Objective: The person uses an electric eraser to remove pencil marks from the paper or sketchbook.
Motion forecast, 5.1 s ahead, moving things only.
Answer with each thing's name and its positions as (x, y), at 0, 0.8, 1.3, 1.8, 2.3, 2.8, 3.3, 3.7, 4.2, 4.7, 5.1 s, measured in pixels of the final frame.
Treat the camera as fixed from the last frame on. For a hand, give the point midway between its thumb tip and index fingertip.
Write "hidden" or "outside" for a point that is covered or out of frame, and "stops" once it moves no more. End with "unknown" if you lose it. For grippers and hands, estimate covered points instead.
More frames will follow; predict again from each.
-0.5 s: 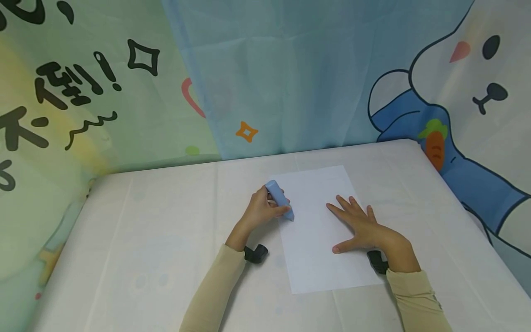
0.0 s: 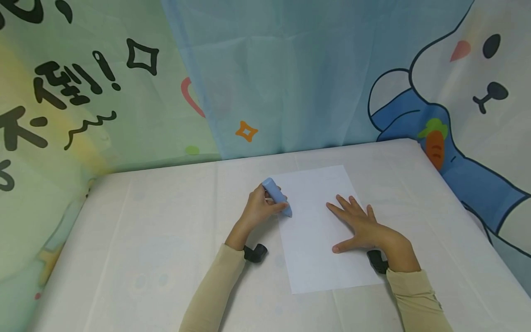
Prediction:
left hand: (300, 195) (302, 199) (302, 199) (302, 200) (303, 202) (305, 205) (303, 202) (301, 197) (292, 187) stops

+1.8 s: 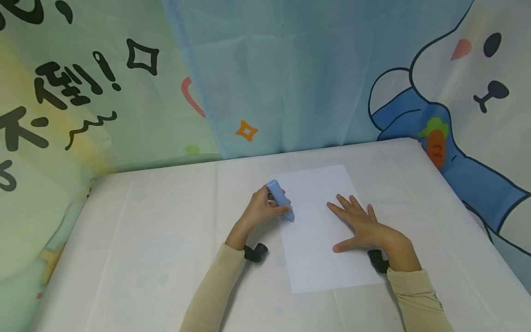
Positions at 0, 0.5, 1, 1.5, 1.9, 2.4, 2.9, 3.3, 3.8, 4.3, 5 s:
light blue electric eraser: (280, 199) (281, 200) (284, 204) (282, 200) (279, 196) (270, 189) stops
left hand: (303, 199) (303, 202) (305, 205) (303, 202) (301, 197) (292, 187) (295, 187) stops

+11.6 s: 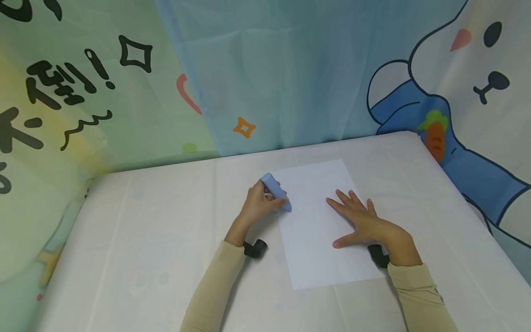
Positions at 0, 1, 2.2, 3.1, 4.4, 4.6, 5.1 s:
light blue electric eraser: (276, 191) (281, 197) (281, 194) (272, 187) (278, 193) (280, 195) (282, 200)
left hand: (299, 191) (303, 198) (303, 196) (295, 187) (301, 193) (302, 196) (304, 201)

